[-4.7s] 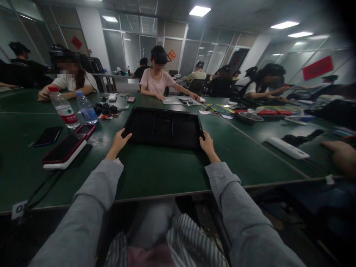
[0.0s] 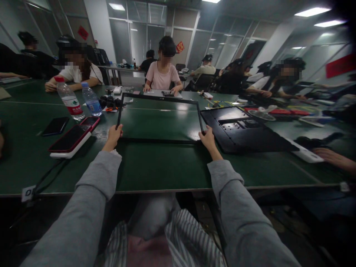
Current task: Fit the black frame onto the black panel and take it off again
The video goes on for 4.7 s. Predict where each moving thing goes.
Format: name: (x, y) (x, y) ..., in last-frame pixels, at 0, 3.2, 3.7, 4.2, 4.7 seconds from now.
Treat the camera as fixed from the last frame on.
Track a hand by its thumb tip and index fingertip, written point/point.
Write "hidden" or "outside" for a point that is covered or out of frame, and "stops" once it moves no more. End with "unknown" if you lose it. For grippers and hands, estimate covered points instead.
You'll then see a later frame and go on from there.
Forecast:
black rectangular frame: (160, 119) (159, 98) (158, 87) (167, 103) (166, 121)
black panel: (242, 130) hidden hidden hidden (166, 124)
left hand: (124, 124)/(123, 128) (135, 123)/(128, 126) (132, 120)/(126, 124) (135, 125)/(129, 125) (139, 135)/(134, 132)

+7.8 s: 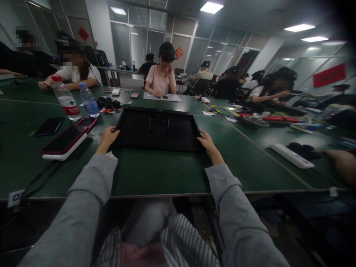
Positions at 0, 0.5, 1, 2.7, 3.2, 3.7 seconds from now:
black rectangular frame: (159, 128) (158, 129) (161, 129) (209, 113) (163, 115) (157, 128)
black panel: (159, 129) (158, 130) (161, 129) (244, 136) stops
left hand: (119, 131)/(117, 127) (118, 128)/(117, 127) (114, 127)/(114, 126) (117, 130)/(115, 131) (123, 124)/(118, 123) (118, 132)/(118, 129)
right hand: (195, 137)/(196, 129) (194, 136)/(197, 129) (197, 133)/(198, 126) (219, 128)/(228, 118) (208, 127)/(214, 120) (193, 137)/(193, 129)

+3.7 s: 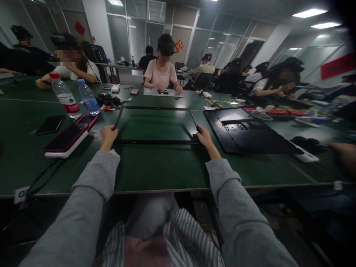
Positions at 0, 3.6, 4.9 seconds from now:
black rectangular frame: (157, 125) (164, 99) (158, 125)
black panel: (245, 131) hidden (158, 126)
left hand: (119, 130)/(119, 127) (135, 124)/(128, 125) (123, 127)/(119, 123)

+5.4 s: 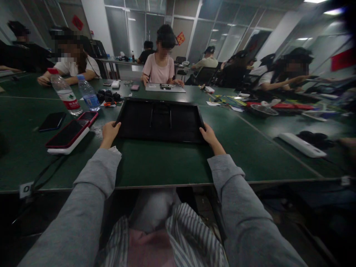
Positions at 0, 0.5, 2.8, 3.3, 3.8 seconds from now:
left hand: (120, 123)/(118, 123) (120, 124)/(116, 124) (141, 129)/(141, 124) (120, 123)/(118, 121) (118, 124)/(115, 122)
right hand: (197, 126)/(199, 120) (198, 124)/(200, 121) (198, 124)/(198, 119) (199, 122)/(207, 113) (194, 127)/(196, 120)

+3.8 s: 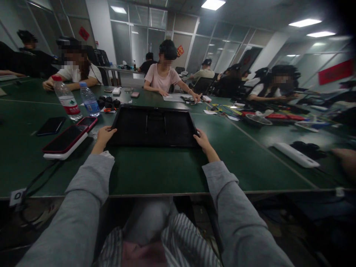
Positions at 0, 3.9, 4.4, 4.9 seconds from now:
black rectangular frame: (154, 126) (156, 131) (155, 134) (156, 135)
black panel: (154, 127) (245, 136) stops
right hand: (191, 135)/(193, 128) (191, 133)/(193, 128) (198, 133)/(200, 127) (216, 142)/(214, 138)

